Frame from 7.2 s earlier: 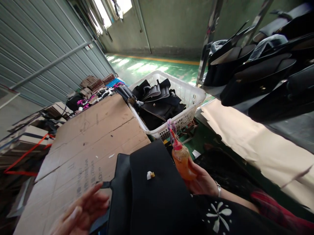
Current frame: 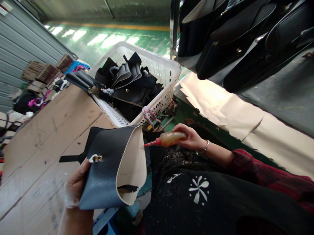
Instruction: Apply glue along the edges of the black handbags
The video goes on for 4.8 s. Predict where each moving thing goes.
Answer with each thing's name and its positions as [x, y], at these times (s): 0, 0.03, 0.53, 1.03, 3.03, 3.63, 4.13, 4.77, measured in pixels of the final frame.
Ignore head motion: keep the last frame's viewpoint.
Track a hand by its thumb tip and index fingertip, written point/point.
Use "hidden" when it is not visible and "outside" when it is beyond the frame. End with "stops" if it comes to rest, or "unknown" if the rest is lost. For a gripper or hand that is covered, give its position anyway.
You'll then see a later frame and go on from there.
black leather handbag: [112, 166] [112, 167] [113, 166] [116, 166] [99, 154] [110, 147] [111, 147] [112, 146]
glue bottle with red nozzle: [168, 139] [168, 139] [168, 150] [170, 146] [183, 139] [169, 122] [167, 123] [172, 124]
left hand: [92, 163]/[91, 160] [93, 163]/[91, 160] [94, 161]/[93, 158] [96, 163]/[96, 160] [92, 186]/[84, 181] [113, 181]/[107, 181] [114, 181]/[109, 179] [116, 180]/[109, 178]
right hand: [172, 143]/[172, 134] [172, 143]/[172, 133] [174, 155]/[172, 143] [175, 151]/[174, 139] [187, 143]/[187, 130] [173, 126]/[173, 115] [171, 126]/[170, 117] [177, 128]/[176, 117]

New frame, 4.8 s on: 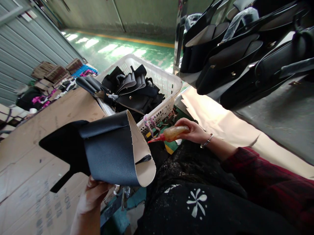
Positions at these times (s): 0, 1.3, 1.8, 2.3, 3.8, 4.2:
black leather handbag: [113, 149] [109, 150] [103, 158] [98, 164] [96, 161] hidden
glue bottle with red nozzle: [172, 134] [177, 140] [175, 145] [164, 146] stops
left hand: [112, 184]/[106, 181] [97, 182]/[90, 174] unknown
right hand: [176, 138]/[176, 127] [179, 145]/[181, 135] [178, 149]/[180, 137] [168, 151]/[170, 139] [166, 150]/[167, 142] [166, 151]/[167, 143]

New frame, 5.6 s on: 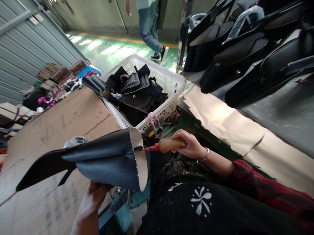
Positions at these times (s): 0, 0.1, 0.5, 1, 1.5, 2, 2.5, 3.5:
black leather handbag: [105, 159] [106, 160] [107, 162] [107, 163] [108, 166] [108, 167] [110, 170] [110, 168]
glue bottle with red nozzle: [168, 145] [167, 146] [167, 144] [171, 152] [169, 147] [172, 156] [170, 148] [174, 162]
left hand: [114, 184]/[111, 176] [115, 183]/[112, 175] [116, 185]/[112, 177] [116, 188]/[111, 180] [115, 190]/[110, 187] [117, 192]/[112, 186] [118, 195]/[113, 196] [120, 192]/[114, 190]
right hand: [172, 147]/[172, 140] [171, 148]/[172, 141] [171, 147]/[172, 140] [175, 155]/[174, 146] [172, 151]/[173, 142] [176, 161]/[176, 150] [173, 153]/[173, 143] [178, 169]/[178, 156]

